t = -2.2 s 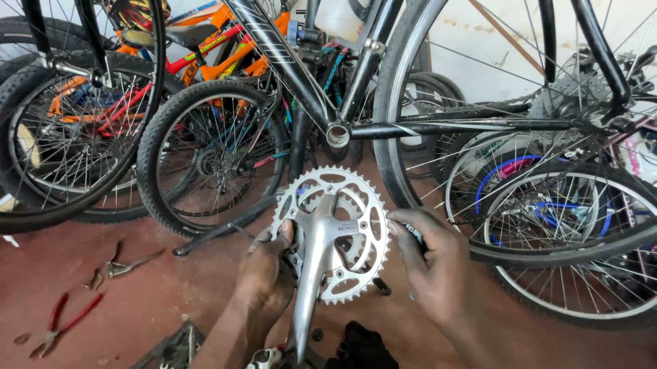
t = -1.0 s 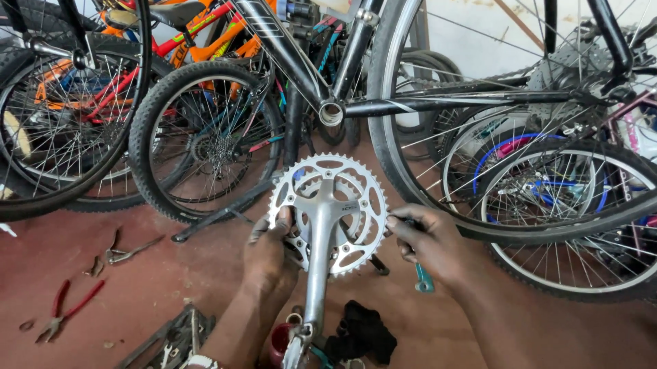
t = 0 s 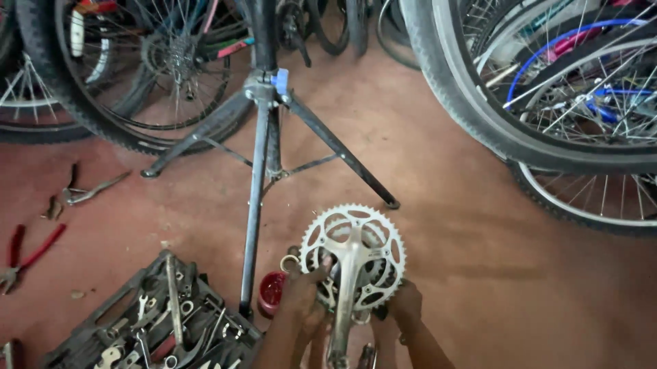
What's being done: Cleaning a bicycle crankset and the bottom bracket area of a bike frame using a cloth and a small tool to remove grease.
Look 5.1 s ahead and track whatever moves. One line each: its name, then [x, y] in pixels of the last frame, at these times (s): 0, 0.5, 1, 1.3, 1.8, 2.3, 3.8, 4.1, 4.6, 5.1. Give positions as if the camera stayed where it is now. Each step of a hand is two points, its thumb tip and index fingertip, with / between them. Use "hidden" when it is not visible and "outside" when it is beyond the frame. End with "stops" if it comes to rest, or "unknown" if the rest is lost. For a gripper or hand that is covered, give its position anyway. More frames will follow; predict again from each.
silver crankset: [351, 266] [328, 228] [255, 216] [250, 232] [268, 241] [270, 238] [268, 235] [260, 254] [257, 261] [259, 251]
black cloth: [384, 330] [453, 271] [291, 318] [280, 278] [338, 317] [307, 313] [300, 321] [301, 357] [310, 308] [291, 317]
small teal-handled pick tool: [491, 261] [497, 284] [399, 306] [391, 177] [364, 183] [316, 183] [401, 144] [335, 187] [374, 228] [365, 165]
left hand: [326, 269]/[307, 255] [309, 197]/[304, 198] [277, 197]/[258, 212] [259, 187]/[252, 184] [278, 190]/[276, 190] [255, 176]/[261, 179] [262, 220]/[283, 196] [270, 217]/[277, 182] [272, 183]/[266, 203] [277, 189]/[265, 191]
right hand: [389, 283]/[390, 278] [492, 185]/[496, 219] [300, 244]/[311, 200] [319, 160]/[335, 160] [316, 168]/[341, 154] [302, 192]/[306, 174] [359, 133]/[359, 139] [282, 194]/[275, 178] [339, 149]/[332, 153] [338, 154]/[361, 168]

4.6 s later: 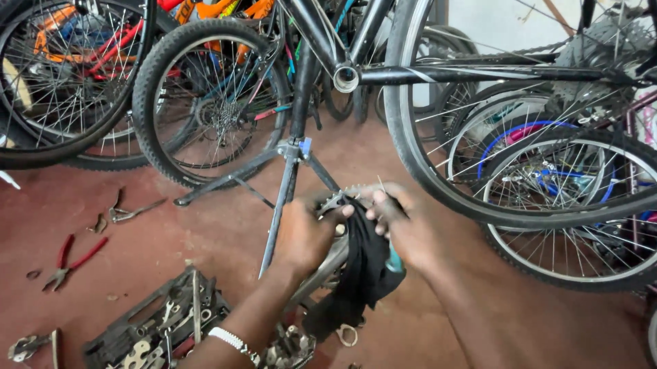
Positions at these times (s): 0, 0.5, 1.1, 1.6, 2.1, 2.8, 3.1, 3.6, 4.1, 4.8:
silver crankset: [338, 246] [337, 243] [340, 233] [349, 219] [345, 219] [345, 217] [346, 218] [346, 216] [347, 222] [345, 233]
black cloth: [361, 272] [358, 268] [349, 279] [353, 270] [348, 281] [354, 277] [354, 276] [359, 267] [353, 272] [357, 285]
small teal-handled pick tool: [392, 238] [392, 205] [372, 203] hidden hidden [376, 208] [380, 207] [387, 206] [387, 210] [382, 212]
left hand: [349, 209]/[342, 219] [350, 212]/[340, 214] [359, 215]/[346, 217] [351, 219]/[353, 218] [334, 228]/[346, 209] [350, 219]/[349, 211] [350, 215]/[347, 213] [343, 215]/[346, 199] [342, 211]/[346, 200] [349, 223]/[352, 210]
right hand: [378, 197]/[371, 198] [380, 198]/[389, 206] [367, 198]/[367, 206] [371, 195]/[373, 210] [362, 213]/[362, 207] [363, 209]/[363, 209] [365, 204]/[362, 206] [371, 210]/[366, 202] [362, 215]/[366, 206] [361, 206]/[365, 199]

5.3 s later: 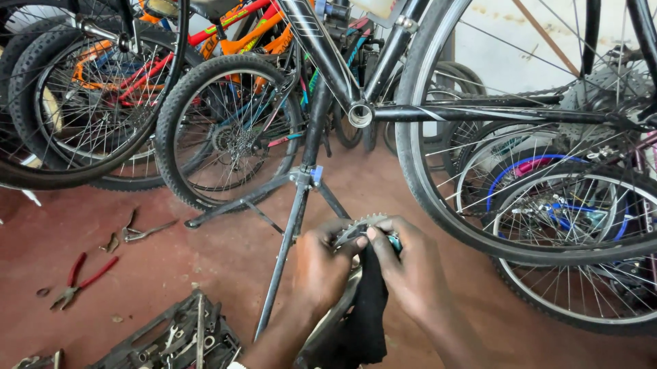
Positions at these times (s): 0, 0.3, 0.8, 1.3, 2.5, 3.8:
silver crankset: [355, 261] [354, 260] [354, 238] [355, 236] [356, 246] [352, 243]
black cloth: [365, 313] [359, 311] [352, 312] [356, 310] [365, 307] [360, 320]

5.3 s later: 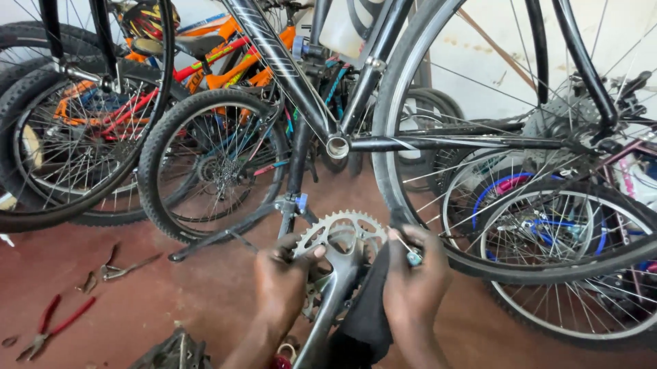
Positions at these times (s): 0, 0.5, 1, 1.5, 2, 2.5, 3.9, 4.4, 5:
silver crankset: [341, 264] [334, 269] [335, 273] [341, 267] [338, 268] [340, 289] [334, 294] stops
black cloth: [368, 313] [353, 333] [354, 337] [376, 324] [380, 308] [376, 319] [369, 314] [357, 358] [366, 329]
small teal-handled pick tool: [413, 256] [369, 240] [401, 244] [433, 249] [409, 252] [397, 264] [388, 261] [362, 267] [364, 255]
left hand: [321, 254]/[316, 241] [322, 257]/[325, 257] [320, 252]/[320, 245] [311, 247]/[314, 232] [311, 240]/[311, 236] [338, 265]/[333, 265] [329, 253]/[327, 237] [332, 254]/[335, 230] [318, 250]/[323, 231]
right hand: [393, 239]/[403, 231] [357, 267]/[348, 233] [358, 274]/[328, 242] [414, 232]/[420, 227] [382, 239]/[385, 238] [361, 253]/[378, 231] [355, 248]/[355, 241] [345, 244]/[354, 245] [351, 249]/[347, 251]

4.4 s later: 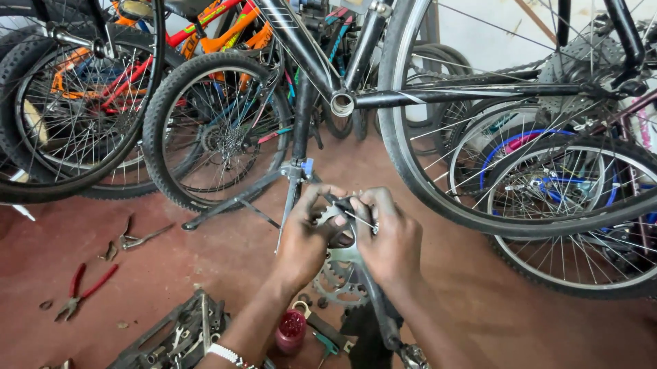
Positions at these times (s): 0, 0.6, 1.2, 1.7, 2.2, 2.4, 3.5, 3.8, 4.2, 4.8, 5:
silver crankset: [347, 256] [347, 255] [339, 257] [339, 249] [336, 246] [340, 250] [334, 253] stops
black cloth: [370, 313] [378, 286] [364, 280] [352, 282] [347, 290] [347, 291] [354, 286] [353, 296] [362, 276] [356, 288] [356, 293]
small teal-handled pick tool: [373, 227] [374, 215] hidden hidden hidden hidden [380, 234] [374, 234] [392, 240] [378, 251] [375, 235]
left hand: [342, 215]/[343, 191] [328, 212]/[331, 193] [344, 223]/[340, 221] [336, 232]/[345, 222] [329, 240]/[344, 222] [331, 241]/[344, 224] [333, 224]/[333, 211] [332, 222]/[334, 211] [331, 223]/[332, 210] [327, 218]/[328, 209] [336, 225]/[336, 216]
right hand: [355, 205]/[363, 205] [361, 210]/[357, 212] [365, 221]/[361, 217] [366, 221]/[366, 216] [352, 227]/[352, 227] [367, 224]/[364, 219] [353, 232]/[344, 219] [343, 224]/[358, 209] [362, 202]/[364, 197] [342, 225]/[349, 216] [345, 223]/[354, 215]

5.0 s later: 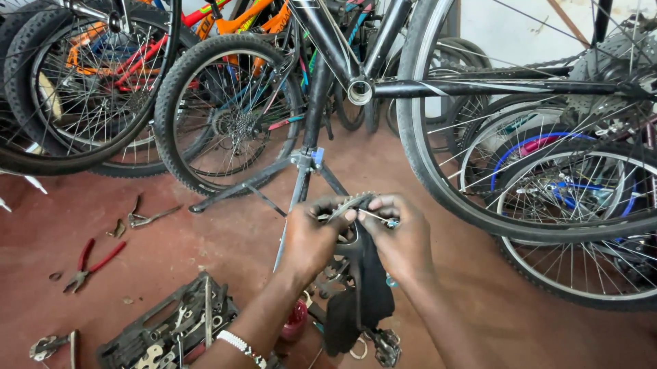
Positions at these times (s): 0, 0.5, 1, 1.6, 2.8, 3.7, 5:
silver crankset: [350, 248] [347, 252] [350, 254] [348, 252] [352, 233] [346, 239] [350, 224]
black cloth: [370, 285] [360, 280] [374, 288] [365, 289] [354, 279] [356, 282] [351, 285]
small teal-handled pick tool: [392, 228] [406, 219] [390, 216] [375, 219] hidden hidden hidden
left hand: [355, 215]/[354, 206] [354, 222]/[351, 209] [352, 219]/[347, 212] [352, 217]/[348, 213] [350, 231]/[356, 216] [353, 227]/[354, 216] [345, 231]/[359, 209]
right hand: [362, 214]/[371, 206] [369, 212]/[374, 203] [373, 208]/[378, 202] [368, 219]/[365, 216] [379, 214]/[373, 199] [374, 213]/[373, 220] [366, 222]/[367, 212]

